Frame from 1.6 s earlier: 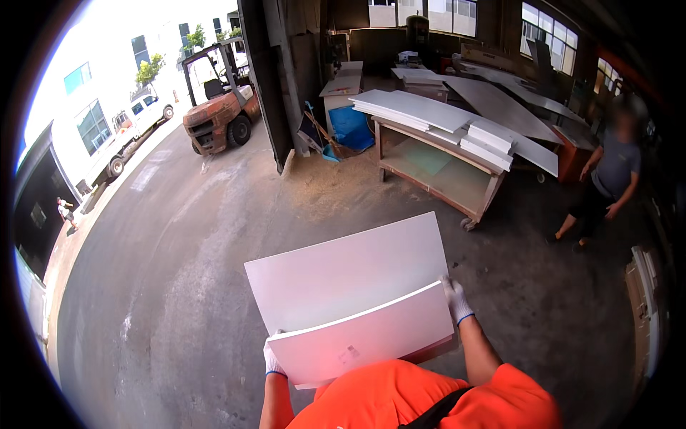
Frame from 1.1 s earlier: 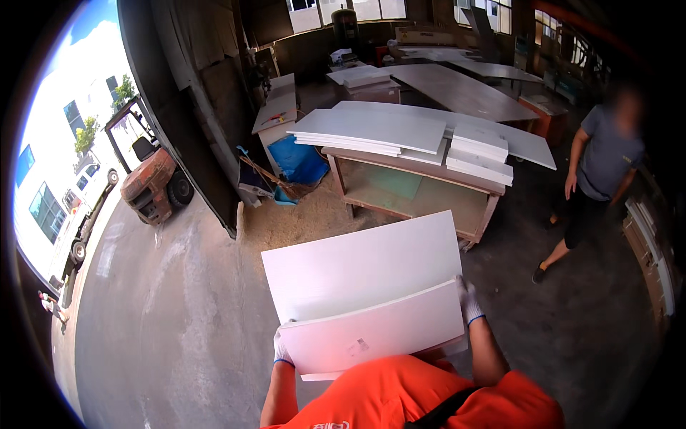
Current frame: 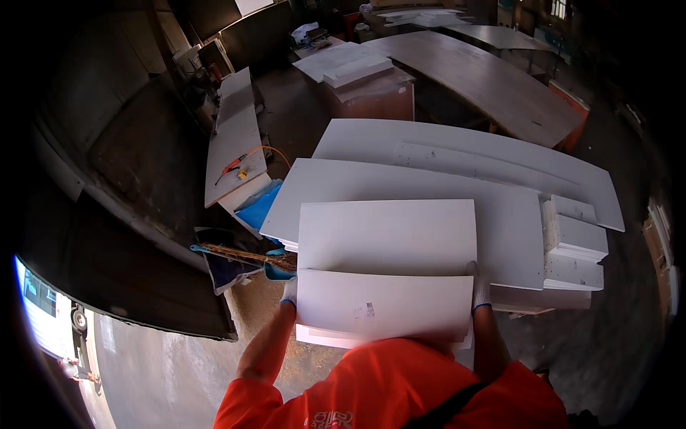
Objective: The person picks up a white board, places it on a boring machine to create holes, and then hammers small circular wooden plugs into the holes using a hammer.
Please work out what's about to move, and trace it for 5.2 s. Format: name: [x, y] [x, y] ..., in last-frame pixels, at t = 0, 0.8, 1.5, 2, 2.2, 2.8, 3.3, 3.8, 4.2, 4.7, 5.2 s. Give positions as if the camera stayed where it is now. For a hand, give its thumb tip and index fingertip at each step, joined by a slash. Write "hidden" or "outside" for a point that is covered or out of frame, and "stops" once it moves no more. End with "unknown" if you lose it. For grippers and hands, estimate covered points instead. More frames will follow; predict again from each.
stack of narrow white boards: [384, 307] [392, 194] [397, 193] [393, 201] stops
wide white door board: [387, 247] [404, 161] [401, 176] stops
orange air blow gun with hose: [230, 167] [230, 167] [230, 167] [230, 167] [254, 151] hidden hidden hidden hidden [256, 71] [261, 64]
left hand: [307, 274]/[314, 276] [328, 205]/[333, 204] [288, 228]/[293, 233] [281, 191]/[287, 187] [262, 158]/[263, 144] [259, 167]/[258, 168] [254, 175]/[255, 177] [249, 158]/[246, 164] [260, 117]/[258, 120] [275, 72]/[273, 72] [262, 76]/[259, 75]
right hand: [469, 262]/[467, 263] [476, 211]/[500, 211] [410, 208]/[428, 203] [403, 221]/[420, 220] [391, 217]/[408, 215] [398, 236]/[414, 235] [375, 116]/[388, 116] [310, 97]/[314, 98] [317, 89]/[320, 79] [262, 74]/[264, 79] [262, 69]/[262, 69]

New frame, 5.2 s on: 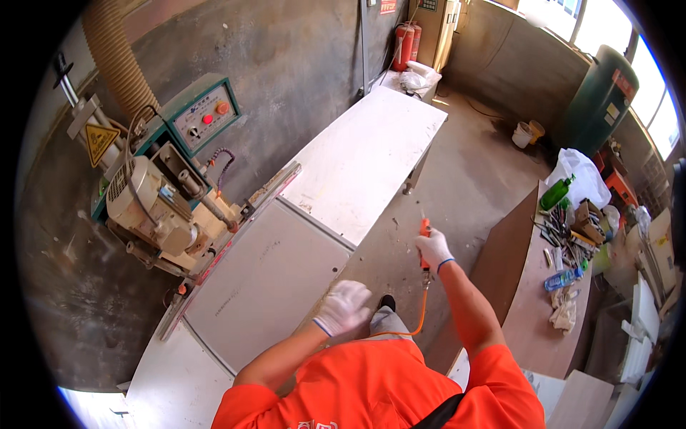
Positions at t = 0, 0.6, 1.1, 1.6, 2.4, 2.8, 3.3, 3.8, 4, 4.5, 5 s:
orange air blow gun with hose: [426, 238] [421, 269] [383, 262] [333, 337] [252, 423] outside outside outside outside outside hidden
left hand: [365, 310]/[366, 292] [306, 305]/[277, 304] [319, 308]/[321, 311] [321, 390]/[323, 386] outside outside outside outside outside unknown
right hand: [418, 239]/[418, 238] [421, 284]/[417, 276] [388, 269]/[387, 263] [344, 332]/[337, 325] [263, 424]/[262, 421] outside outside outside outside outside unknown

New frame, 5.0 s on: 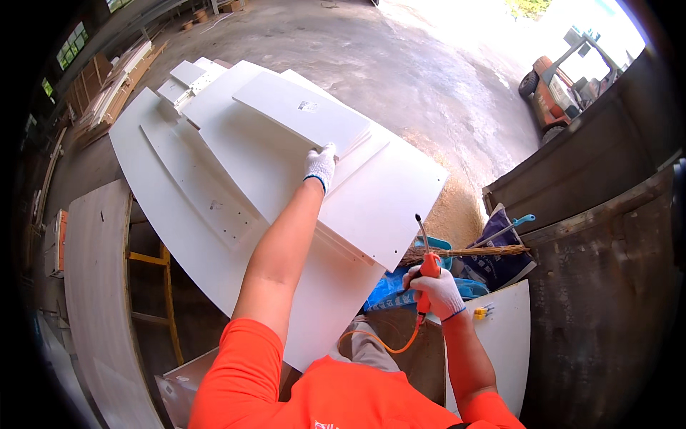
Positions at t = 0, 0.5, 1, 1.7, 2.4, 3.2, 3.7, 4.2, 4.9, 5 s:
stack of narrow white boards: [302, 112] [307, 114] [310, 143] [294, 281] [243, 305] [231, 283] stops
wide white door board: [273, 150] [273, 150] [273, 150] [273, 150] [273, 150] [289, 149] [310, 241] [213, 307] outside outside
orange air blow gun with hose: [429, 273] [392, 135] [396, 195] [375, 303] [311, 300] [406, 277] [425, 241] [455, 358] outside outside
left hand: [334, 144]/[327, 150] [328, 151]/[316, 148] [322, 197]/[304, 196] [300, 299]/[308, 284] [235, 304]/[239, 300] [288, 221]/[284, 229] [277, 292]/[272, 274] [185, 349]/[195, 314] [226, 396]/[247, 377] [246, 417]/[267, 398]
right hand: [416, 280]/[413, 277] [383, 121]/[379, 126] [383, 178]/[379, 185] [363, 321]/[361, 309] [299, 312]/[305, 307] [393, 276]/[398, 286] [413, 235]/[414, 238] [431, 355]/[436, 343] outside outside

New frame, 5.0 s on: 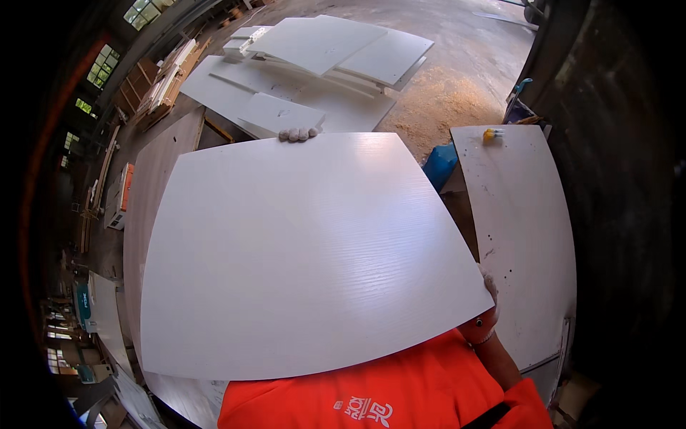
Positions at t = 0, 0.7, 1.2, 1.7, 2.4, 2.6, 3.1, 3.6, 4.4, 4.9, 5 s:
wide white door board: [308, 255] [368, 330] [414, 409] outside outside outside outside outside outside outside outside
orange air blow gun with hose: [479, 320] [435, 420] outside outside outside outside outside stops
left hand: [263, 146]/[286, 133] [348, 260]/[373, 259] [450, 322]/[464, 327] [522, 415]/[523, 417] [490, 421]/[490, 424] [471, 419]/[473, 420] [442, 408]/[451, 411] [470, 405]/[460, 406] stops
right hand: [492, 275]/[464, 269] [436, 406]/[452, 401] outside outside outside outside outside stops

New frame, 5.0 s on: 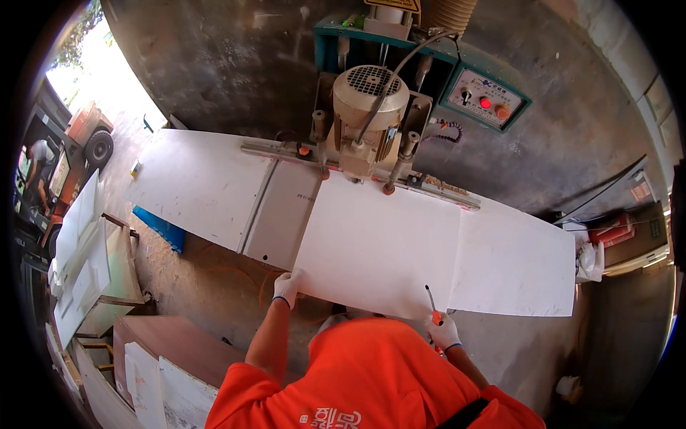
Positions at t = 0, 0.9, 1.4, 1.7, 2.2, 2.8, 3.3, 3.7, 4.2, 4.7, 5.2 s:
wide white door board: [379, 245] [375, 244] [376, 248] [351, 247] [309, 229] [305, 226] [304, 229] [306, 229] [305, 228] [305, 228] [303, 234]
orange air blow gun with hose: [437, 321] [456, 324] [455, 311] [423, 296] [376, 275] [376, 274] [391, 289] [410, 299] [432, 321] [429, 310] [411, 293]
left hand: [299, 268]/[302, 278] [334, 288]/[339, 288] [329, 290]/[332, 290] [299, 291]/[302, 291] [264, 269]/[269, 271] [263, 269]/[267, 272] [263, 270]/[267, 273] [261, 265]/[265, 268] [330, 321]/[336, 324] [328, 302]/[333, 301] [321, 296]/[327, 298]
right hand: [427, 320]/[432, 320] [449, 331]/[450, 329] [444, 315]/[445, 310] [409, 302]/[413, 285] [368, 283]/[380, 260] [368, 283]/[382, 260] [381, 291]/[390, 291] [402, 300]/[412, 300] [425, 323]/[432, 321] [420, 314]/[427, 309] [405, 293]/[412, 294]

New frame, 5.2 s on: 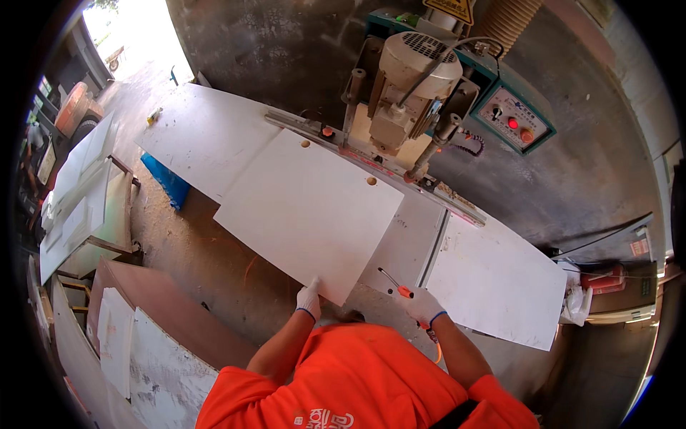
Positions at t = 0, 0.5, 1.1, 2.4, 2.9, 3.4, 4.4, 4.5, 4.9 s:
wide white door board: [311, 212] [283, 233] [284, 250] [226, 395] [236, 407] [178, 410] [178, 410] [178, 410] hidden
orange air blow gun with hose: [405, 293] [383, 244] [377, 213] hidden [271, 319] [243, 322] [175, 229] [161, 231] [151, 199]
left hand: [314, 278]/[319, 281] [272, 302]/[280, 297] [273, 311]/[282, 316] outside outside [232, 355]/[211, 356] [142, 258]/[143, 256] [131, 246]/[134, 244] [123, 221]/[126, 221]
right hand: [400, 290]/[405, 294] [380, 249]/[390, 249] [356, 200]/[360, 207] [294, 351]/[285, 344] [276, 330]/[283, 314] [254, 339]/[256, 314] [176, 239]/[182, 238] [162, 241]/[169, 240] [150, 208]/[155, 209]

